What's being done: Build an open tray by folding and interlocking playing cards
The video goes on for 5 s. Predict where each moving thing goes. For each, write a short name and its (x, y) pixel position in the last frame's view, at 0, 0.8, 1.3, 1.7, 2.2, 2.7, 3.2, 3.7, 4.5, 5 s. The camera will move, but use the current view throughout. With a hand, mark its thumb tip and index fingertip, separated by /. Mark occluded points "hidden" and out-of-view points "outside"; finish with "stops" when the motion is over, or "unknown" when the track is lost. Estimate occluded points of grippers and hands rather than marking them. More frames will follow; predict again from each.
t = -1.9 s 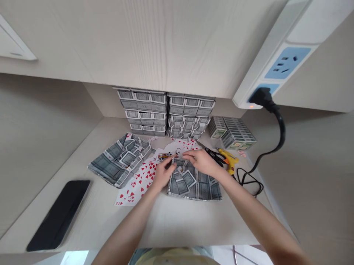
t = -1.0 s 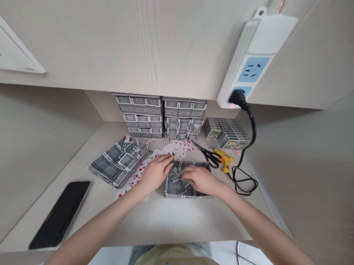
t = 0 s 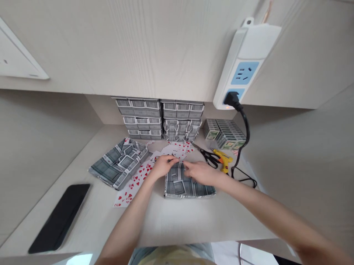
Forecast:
folded grey playing card: (185, 168) (193, 155) (190, 160) (185, 162) (185, 162) (188, 161) (193, 164) (192, 163) (186, 166) (182, 167)
left hand: (179, 160)/(180, 162) (179, 160)/(179, 162) (178, 160)/(178, 162) (178, 160)/(179, 161) (178, 159)/(179, 161) (180, 166)/(180, 166) (185, 166)/(185, 168) (185, 165)/(183, 167) unknown
right hand: (190, 177)/(191, 179) (197, 155)/(193, 153) (191, 161)/(187, 160) (189, 161)/(187, 162) (184, 161)/(184, 163) (187, 163)/(184, 163) (193, 163)/(191, 166) (191, 164)/(188, 164) (192, 165)/(191, 167) (187, 167)/(188, 170)

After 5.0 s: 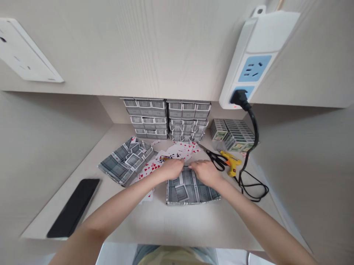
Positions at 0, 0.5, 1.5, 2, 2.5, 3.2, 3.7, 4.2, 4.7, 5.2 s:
grey woven playing-card tray: (192, 186) (192, 187) (193, 185) (192, 185) (188, 186) (180, 184) stops
folded grey playing card: (181, 193) (181, 193) (183, 193) (183, 193) (183, 194) (196, 160) (194, 160) (197, 160) (195, 160) (192, 162)
left hand: (182, 171)/(182, 167) (183, 172)/(187, 164) (240, 186)/(235, 172) (186, 172)/(187, 170) (182, 170)/(180, 170) (187, 165)/(185, 167) stops
right hand: (192, 168)/(193, 171) (186, 172)/(188, 172) (84, 237)/(83, 235) (181, 190)/(178, 186) (188, 199)/(179, 190) (201, 160)/(197, 160) (200, 161)/(197, 161) (203, 160)/(200, 161) (200, 161)/(197, 162) (194, 163)/(191, 163)

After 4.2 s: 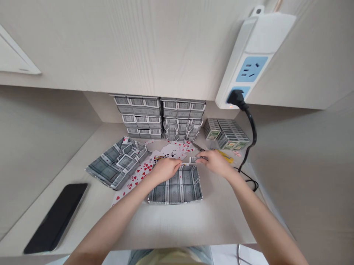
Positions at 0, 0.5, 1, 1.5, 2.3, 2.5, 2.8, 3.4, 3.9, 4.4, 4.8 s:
folded grey playing card: (192, 160) (190, 160) (188, 162) (192, 162) (191, 163) (191, 162) (187, 163) stops
right hand: (198, 160)/(195, 160) (195, 161)/(192, 162) (189, 163)/(187, 163) (201, 160)/(197, 159) (198, 163)/(194, 162) (196, 162)/(191, 162) (191, 164)/(188, 164) (187, 165)/(187, 167) (187, 165)/(185, 167) unknown

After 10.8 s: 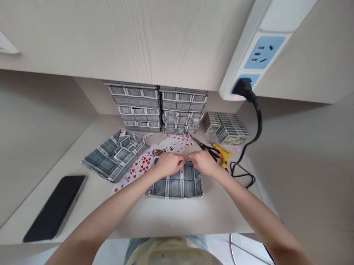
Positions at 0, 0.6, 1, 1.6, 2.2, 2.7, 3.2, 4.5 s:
left hand: (183, 162)/(180, 163) (183, 162)/(180, 164) (182, 161)/(180, 164) (183, 160)/(181, 161) (184, 161)/(181, 163) (185, 160)/(181, 163) (184, 161)/(181, 163) (175, 160)/(174, 162)

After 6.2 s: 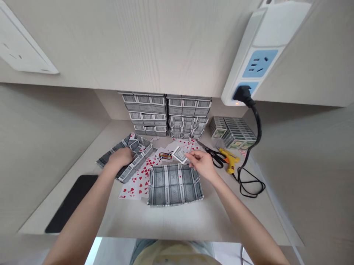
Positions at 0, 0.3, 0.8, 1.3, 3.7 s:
folded white-edged playing card: (180, 155) (177, 169) (177, 182) stops
folded white-edged playing card: (134, 154) (141, 143) (179, 155) (188, 159) (185, 166)
left hand: (132, 159)/(131, 160) (137, 148)/(133, 149) (182, 148)/(183, 149) (183, 164)/(184, 165) (181, 168)/(178, 170)
right hand: (186, 156)/(187, 161) (182, 166)/(184, 172) (188, 160)/(181, 157) (197, 159)/(191, 158) (192, 166)/(187, 169)

